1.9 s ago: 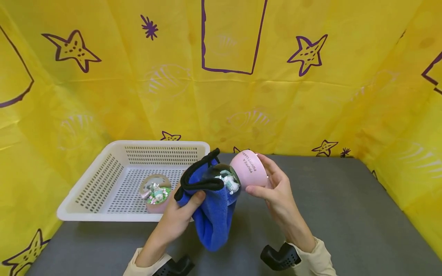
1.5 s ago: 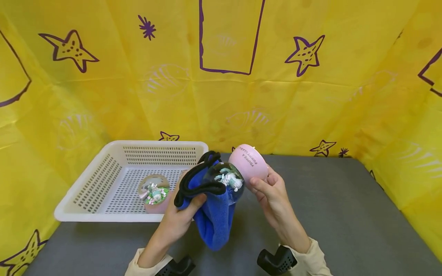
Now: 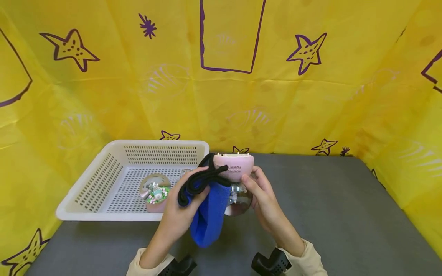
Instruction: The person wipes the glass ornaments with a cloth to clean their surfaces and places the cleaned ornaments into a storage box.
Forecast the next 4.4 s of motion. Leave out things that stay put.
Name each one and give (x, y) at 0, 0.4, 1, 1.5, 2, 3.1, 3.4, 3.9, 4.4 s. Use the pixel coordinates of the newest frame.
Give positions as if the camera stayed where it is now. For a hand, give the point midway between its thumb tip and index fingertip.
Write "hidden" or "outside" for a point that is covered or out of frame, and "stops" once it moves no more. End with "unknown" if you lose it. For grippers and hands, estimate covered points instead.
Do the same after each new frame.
blue cloth with black trim: (207, 202) (196, 187) (204, 193) (192, 185) (208, 197) (206, 210) (215, 209) (204, 217) (203, 219)
large snow globe with pink base: (234, 182) (232, 189) (234, 187) (235, 183) (237, 185) (240, 201) (244, 195) (245, 208) (248, 198)
left hand: (205, 180) (190, 173) (203, 181) (185, 172) (207, 187) (209, 193) (217, 201) (212, 191) (208, 186)
right hand: (239, 175) (236, 181) (226, 191) (234, 186) (235, 184) (238, 192) (240, 188) (244, 193) (254, 180)

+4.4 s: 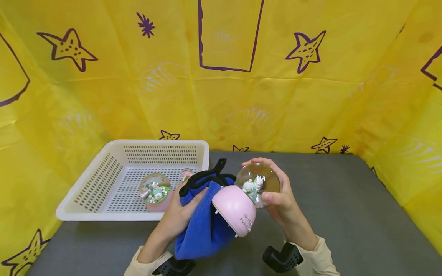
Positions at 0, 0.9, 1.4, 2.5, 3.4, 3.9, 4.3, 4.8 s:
blue cloth with black trim: (203, 218) (197, 220) hidden (223, 198) (218, 200) (212, 202) (202, 202) (214, 196)
large snow globe with pink base: (247, 196) (242, 210) (249, 188) (242, 181) (238, 182) (232, 184) (231, 190) (238, 176)
right hand: (254, 178) (244, 195) (261, 172) (243, 170) (247, 167) (236, 180) (231, 196) (248, 173)

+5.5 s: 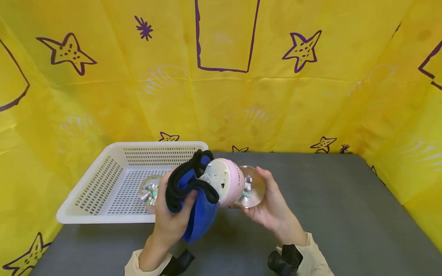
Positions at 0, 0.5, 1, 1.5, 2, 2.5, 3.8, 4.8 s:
blue cloth with black trim: (193, 198) (201, 217) (216, 218) (163, 191) (128, 189) (101, 186) (102, 183) (121, 191)
large snow globe with pink base: (235, 184) (240, 198) (251, 181) (247, 172) (214, 154) (182, 151) (166, 169) (166, 171)
left hand: (187, 180) (205, 191) (211, 190) (153, 169) (114, 167) (84, 165) (84, 165) (109, 169)
right hand: (246, 169) (245, 175) (265, 163) (259, 162) (222, 142) (184, 141) (159, 168) (166, 164)

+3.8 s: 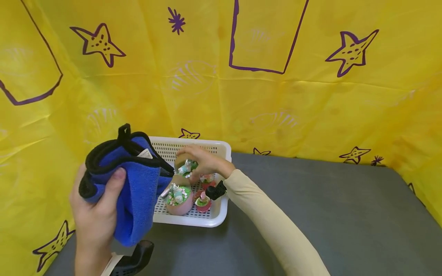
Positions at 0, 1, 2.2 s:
blue cloth with black trim: (129, 184) (149, 194) (262, 253)
left hand: (113, 164) (138, 170) (272, 233)
right hand: (181, 167) (188, 164) (249, 164)

